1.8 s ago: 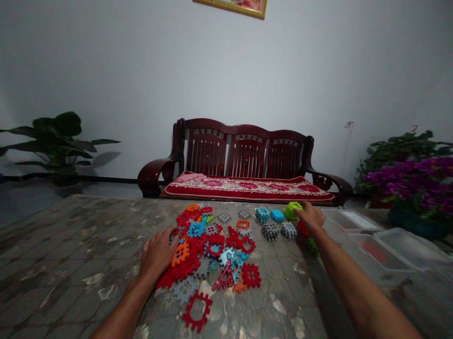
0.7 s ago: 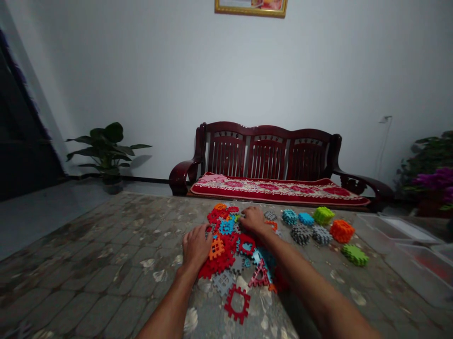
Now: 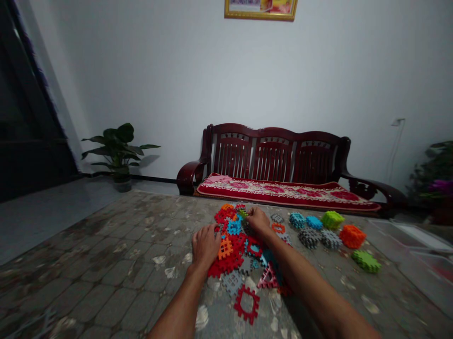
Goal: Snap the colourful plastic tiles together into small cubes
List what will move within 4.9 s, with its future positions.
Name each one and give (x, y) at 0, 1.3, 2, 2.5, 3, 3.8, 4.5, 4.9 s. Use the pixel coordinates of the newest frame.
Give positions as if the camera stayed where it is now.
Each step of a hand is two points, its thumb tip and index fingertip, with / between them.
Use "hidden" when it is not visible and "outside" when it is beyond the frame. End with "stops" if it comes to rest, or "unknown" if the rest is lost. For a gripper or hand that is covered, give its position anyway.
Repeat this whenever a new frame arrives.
lime green plastic tile: (243, 215) (274, 233) (268, 232) (267, 231) (270, 224) (298, 255) (313, 249) (370, 250)
right hand: (248, 218)/(248, 216) (277, 239)/(275, 230) (273, 240)/(270, 230) (272, 240)/(270, 232) (277, 228)/(273, 229) (302, 266)/(298, 248) (317, 257)/(315, 247) (370, 257)/(375, 251)

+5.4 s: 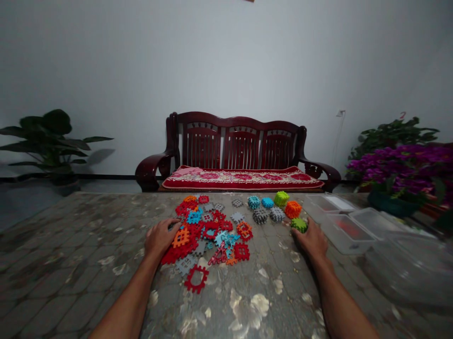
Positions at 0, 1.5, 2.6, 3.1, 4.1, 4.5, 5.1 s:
pile of colourful plastic tiles: (207, 237) (202, 228) (206, 228) (204, 233) (203, 240) (202, 236) (202, 236)
left hand: (178, 222)/(180, 222) (221, 243)/(219, 224) (178, 224)/(177, 220) (184, 229)/(182, 218) (182, 225)/(181, 219) (170, 222)/(176, 216) (176, 219)/(178, 217)
right hand: (296, 227)/(307, 218) (232, 239)/(231, 230) (233, 222)/(228, 221) (184, 199)/(188, 191) (201, 218)/(199, 221) (234, 226)/(233, 217) (229, 232)/(227, 220)

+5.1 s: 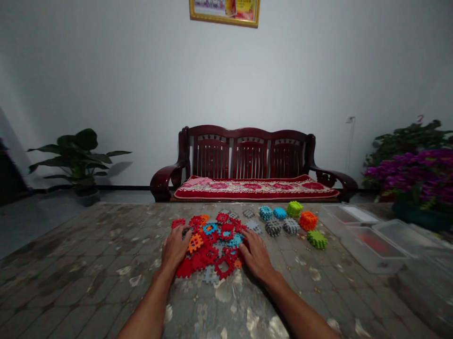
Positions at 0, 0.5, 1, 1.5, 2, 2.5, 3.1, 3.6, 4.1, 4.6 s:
orange lattice tile: (195, 243) (197, 242) (191, 238) (189, 234) (183, 233) (184, 230) (197, 238) (192, 244) stops
orange plastic tile: hidden hidden hidden hidden hidden (219, 228) (237, 226) (254, 225) (256, 235) (253, 234)
left hand: (188, 230)/(190, 228) (196, 234)/(195, 237) (197, 236)/(194, 234) (192, 230)/(191, 231) (185, 232)/(184, 225) (185, 228)/(186, 221) (199, 235)/(203, 225) (176, 231)/(179, 223) (179, 235)/(182, 229) (180, 235)/(183, 230)
right hand: (241, 244)/(239, 231) (246, 242)/(242, 235) (247, 244)/(242, 236) (216, 228)/(214, 214) (203, 231)/(199, 224) (223, 224)/(218, 221) (240, 236)/(229, 226) (253, 224)/(253, 223) (258, 246)/(256, 224) (257, 240)/(256, 233)

